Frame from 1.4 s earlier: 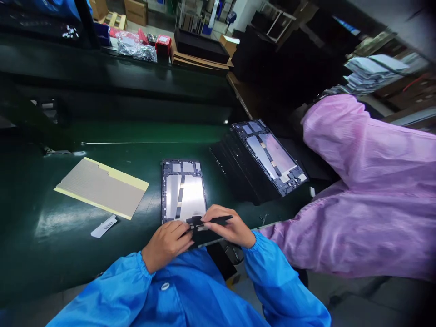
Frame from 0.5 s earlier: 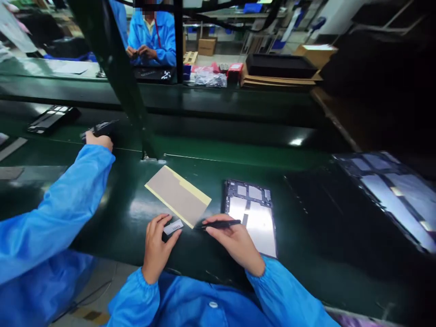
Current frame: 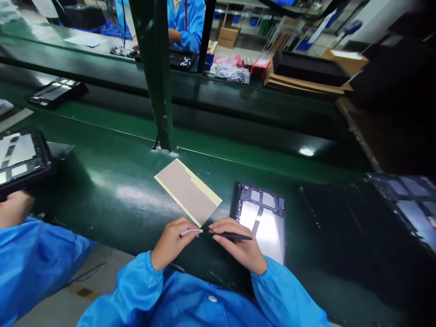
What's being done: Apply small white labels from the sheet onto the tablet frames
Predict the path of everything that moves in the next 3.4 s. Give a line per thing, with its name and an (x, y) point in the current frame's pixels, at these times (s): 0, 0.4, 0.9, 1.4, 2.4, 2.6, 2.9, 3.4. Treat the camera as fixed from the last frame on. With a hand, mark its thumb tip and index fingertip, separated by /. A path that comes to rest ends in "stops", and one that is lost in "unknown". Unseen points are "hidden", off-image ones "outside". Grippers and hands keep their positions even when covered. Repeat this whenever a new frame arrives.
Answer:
black tweezers: (232, 236) (227, 240) (274, 259) (293, 287) (288, 270) stops
small white label strip: (190, 233) (192, 234) (190, 224) (190, 216) stops
black and silver tablet frame: (260, 224) (260, 224) (260, 224) (253, 214) (256, 196) (255, 196) (254, 195) (252, 193)
left hand: (226, 224)/(228, 225) (227, 226)/(229, 229) (219, 225)/(220, 214) (274, 254)/(279, 254) (289, 245)/(289, 243) (290, 245)/(290, 243) (288, 247)/(294, 246) (285, 247)/(294, 247)
right hand: (242, 228)/(240, 225) (240, 233)/(236, 230) (281, 248)/(282, 247) (311, 279)/(315, 280) (309, 264)/(307, 263) (310, 265)/(307, 263) (309, 264)/(308, 264) (312, 266)/(312, 266)

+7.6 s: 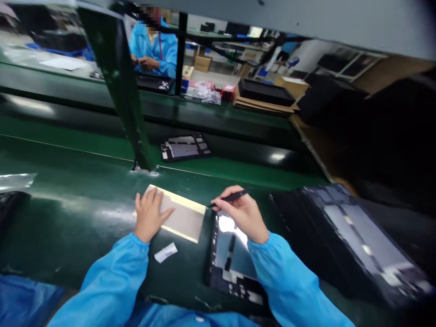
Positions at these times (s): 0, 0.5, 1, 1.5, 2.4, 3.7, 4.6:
black tweezers: (230, 197) (251, 274) (249, 275) (249, 278) (188, 189) (264, 282) (262, 293)
black and silver tablet frame: (235, 254) (233, 238) (234, 239) (234, 239) (238, 244) stops
left hand: (198, 199)/(192, 187) (257, 285)/(255, 265) (256, 283)/(255, 264) (256, 283)/(255, 264) (200, 208)/(200, 198) (267, 288)/(272, 269) (266, 285)/(268, 266)
right hand: (242, 194)/(248, 190) (269, 282)/(272, 276) (267, 286)/(269, 278) (267, 287)/(268, 281) (205, 184)/(212, 181) (284, 291)/(284, 286) (281, 298)/(277, 296)

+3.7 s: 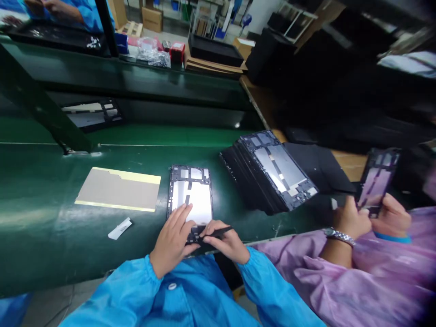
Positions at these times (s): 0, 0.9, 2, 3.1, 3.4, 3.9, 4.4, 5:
black tweezers: (218, 232) (216, 240) (180, 250) (218, 246) (239, 242) (233, 230) (230, 232) (229, 231)
small white label strip: (120, 229) (120, 229) (132, 256) (116, 242) (115, 237) stops
black and silver tablet frame: (190, 203) (190, 203) (190, 203) (190, 203) (192, 203) (198, 185) stops
left hand: (225, 235)/(225, 220) (223, 234)/(222, 219) (172, 232)/(178, 231) (158, 230)/(155, 213) (218, 233)/(221, 226) (226, 214)/(226, 211) (226, 214)/(225, 211) (227, 217)/(231, 215)
right hand: (233, 232)/(234, 229) (231, 238)/(228, 238) (184, 236)/(182, 237) (229, 232)/(230, 229) (251, 230)/(253, 230) (245, 217)/(246, 218) (242, 219)/(242, 219) (241, 218)/(242, 219)

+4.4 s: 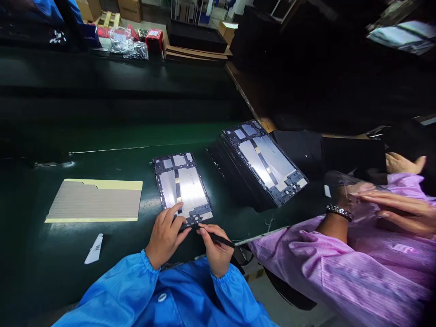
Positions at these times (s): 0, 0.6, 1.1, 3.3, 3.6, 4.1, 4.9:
black tweezers: (218, 238) (217, 237) (216, 237) hidden (111, 199) (109, 189) (184, 229)
black and silver tablet frame: (182, 191) (182, 189) (182, 188) (74, 137) stops
black and silver tablet frame: (264, 162) (264, 162) (264, 162) (178, 234) (171, 229) stops
left hand: (214, 218)/(213, 216) (214, 222)/(219, 218) (215, 221)/(220, 218) (174, 232)/(178, 213) (131, 197)/(131, 184) (135, 199)/(134, 185) (174, 240)/(171, 234)

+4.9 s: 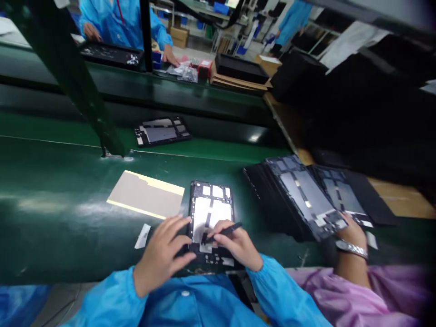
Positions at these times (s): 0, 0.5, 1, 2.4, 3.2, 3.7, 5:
black tweezers: (226, 230) (228, 250) (227, 249) (232, 216) (158, 177) (235, 230) (235, 256)
left hand: (215, 238)/(214, 231) (230, 253)/(230, 241) (230, 254)/(230, 241) (224, 241)/(229, 230) (175, 196)/(175, 187) (198, 218)/(198, 212) (236, 252)/(238, 238)
right hand: (243, 226)/(242, 226) (245, 250)/(243, 250) (244, 252)/(242, 250) (246, 210)/(242, 210) (175, 167)/(181, 167) (251, 226)/(248, 226) (254, 259)/(251, 260)

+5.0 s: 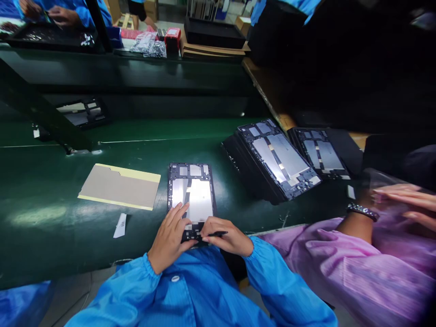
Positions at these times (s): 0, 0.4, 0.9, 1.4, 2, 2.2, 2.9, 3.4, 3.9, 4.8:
black tweezers: (215, 233) (217, 226) (215, 232) (219, 231) (173, 219) (174, 232) (174, 262) (217, 232) (235, 219) (228, 222)
small white label strip: (121, 226) (121, 226) (121, 226) (121, 226) (115, 242) (130, 247) (153, 248) (124, 220) stops
black and silver tablet frame: (191, 202) (191, 202) (191, 202) (191, 202) (191, 202) (191, 202) (191, 202) (191, 202) (194, 178) (196, 175)
left hand: (221, 230)/(219, 217) (222, 231)/(220, 217) (221, 230)/(220, 217) (223, 231)/(222, 218) (155, 218)/(157, 214) (169, 222)/(175, 220) (178, 229)/(183, 231) (196, 230)/(191, 217) (224, 204)/(224, 203) (224, 206)/(226, 206)
right hand: (232, 233)/(231, 234) (234, 228)/(233, 229) (233, 233)/(230, 233) (234, 231)/(232, 232) (182, 211)/(182, 209) (180, 223)/(176, 222) (183, 241)/(174, 243) (233, 220)/(234, 215) (253, 207)/(249, 205) (244, 210)/(240, 207)

